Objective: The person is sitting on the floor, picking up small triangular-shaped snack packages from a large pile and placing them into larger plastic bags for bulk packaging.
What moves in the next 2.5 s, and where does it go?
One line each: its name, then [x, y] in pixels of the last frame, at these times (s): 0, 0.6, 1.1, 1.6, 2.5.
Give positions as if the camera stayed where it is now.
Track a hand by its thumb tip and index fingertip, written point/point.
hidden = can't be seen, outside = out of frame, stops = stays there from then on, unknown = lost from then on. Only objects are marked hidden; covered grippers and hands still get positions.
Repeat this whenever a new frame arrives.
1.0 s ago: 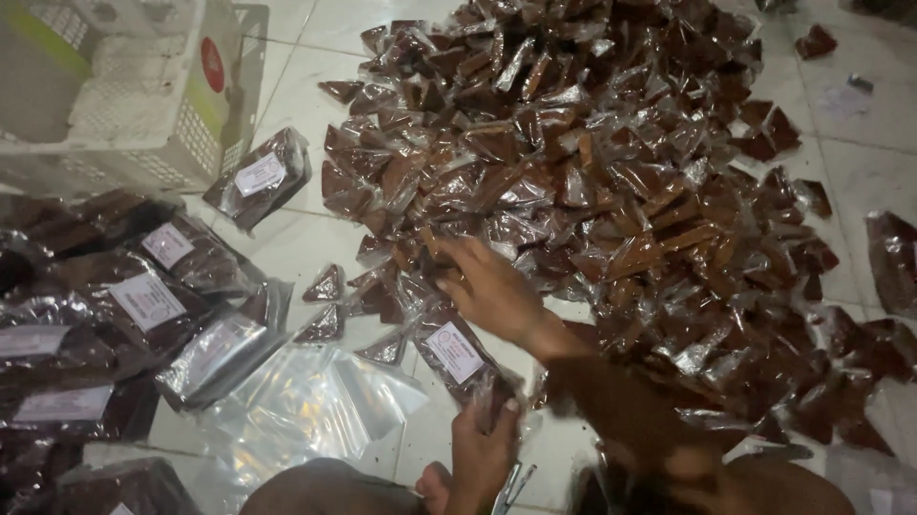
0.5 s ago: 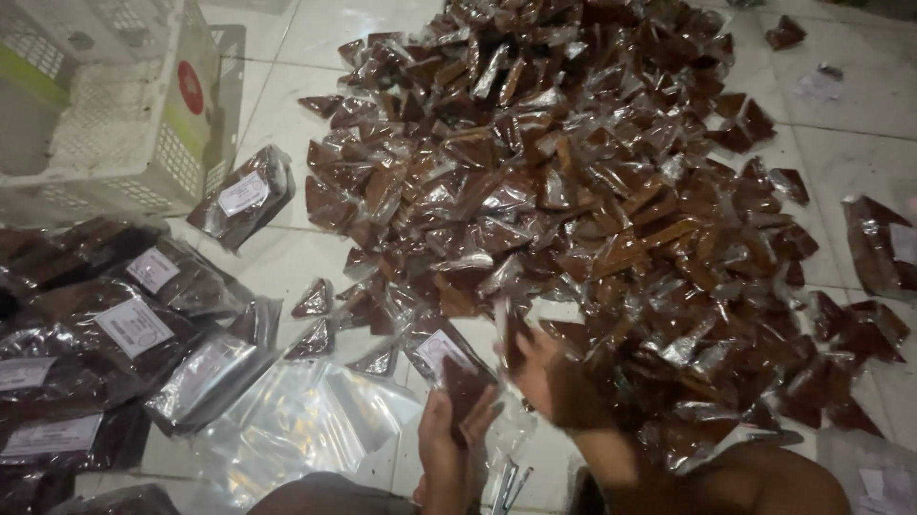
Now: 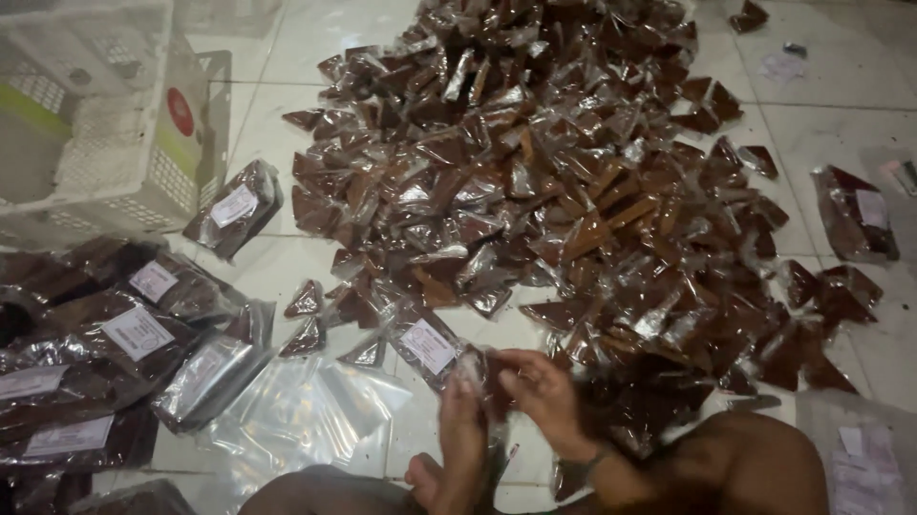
clear bag of snacks with white label: [433, 351] [434, 339] [438, 341] [432, 346] [465, 358]
brown triangular snack packet: [497, 378] [515, 346] [532, 379] hidden hidden
left hand: [461, 384]/[468, 361] [488, 405]/[487, 379] [497, 403]/[493, 387] [507, 414]/[506, 380] [545, 442]/[545, 421]
right hand: [510, 377]/[502, 349] [536, 370]/[501, 344] [548, 400]/[544, 358] [514, 416]/[504, 393] [512, 389]/[507, 353]

